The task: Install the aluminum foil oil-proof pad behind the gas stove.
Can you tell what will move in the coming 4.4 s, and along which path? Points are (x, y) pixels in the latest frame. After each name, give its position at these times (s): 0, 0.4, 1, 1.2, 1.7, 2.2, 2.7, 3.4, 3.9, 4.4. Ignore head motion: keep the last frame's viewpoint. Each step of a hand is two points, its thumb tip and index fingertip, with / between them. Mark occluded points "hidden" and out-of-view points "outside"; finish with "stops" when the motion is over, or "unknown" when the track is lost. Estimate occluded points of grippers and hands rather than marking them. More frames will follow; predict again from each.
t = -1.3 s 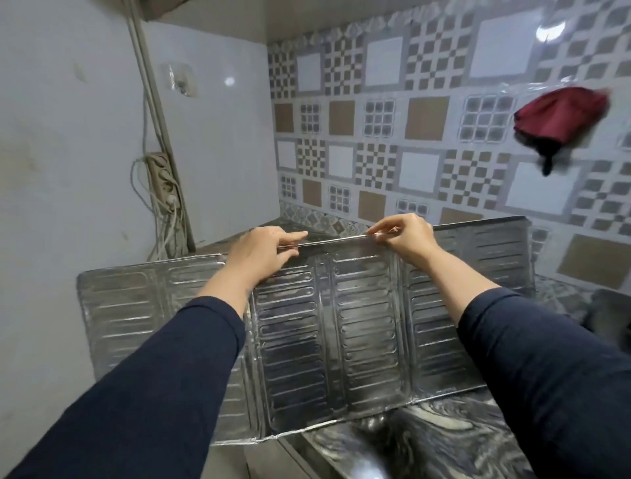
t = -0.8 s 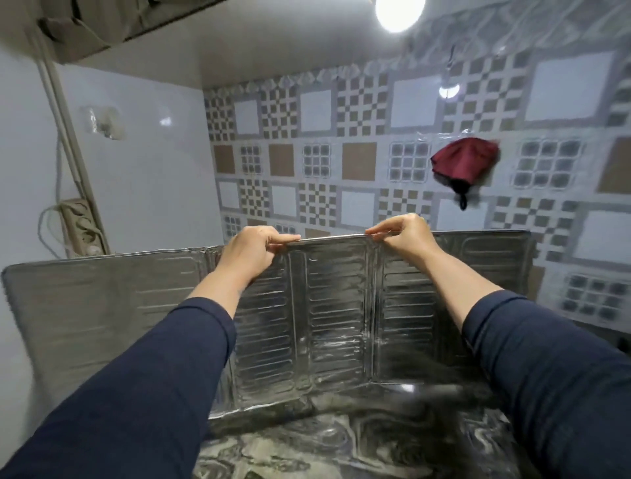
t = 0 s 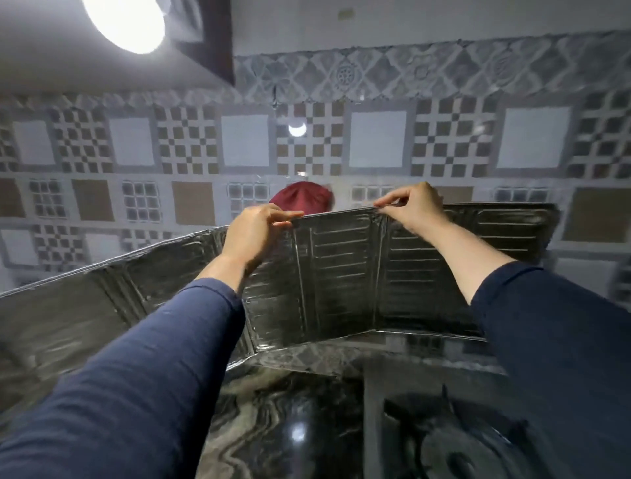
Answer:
ribbed aluminum foil splash guard: (296, 284) (381, 299) (420, 322) (413, 322) (421, 327) (434, 323) (427, 326) (417, 330) (402, 325) (403, 325)
left hand: (287, 223)/(300, 213) (376, 248)/(390, 242) (409, 281)/(418, 273) (396, 281)/(397, 266) (340, 281)/(359, 271) (370, 273)/(380, 266) (370, 288)/(373, 278) (371, 295)/(371, 281) (366, 283)/(361, 272) (368, 280)/(365, 273)
right hand: (374, 209)/(371, 204) (458, 245)/(455, 239) (463, 281)/(459, 275) (422, 280)/(416, 270) (400, 282)/(387, 276) (418, 274)/(405, 270) (407, 278)/(395, 274) (389, 278)/(374, 276) (378, 269)/(361, 269) (377, 272)/(364, 271)

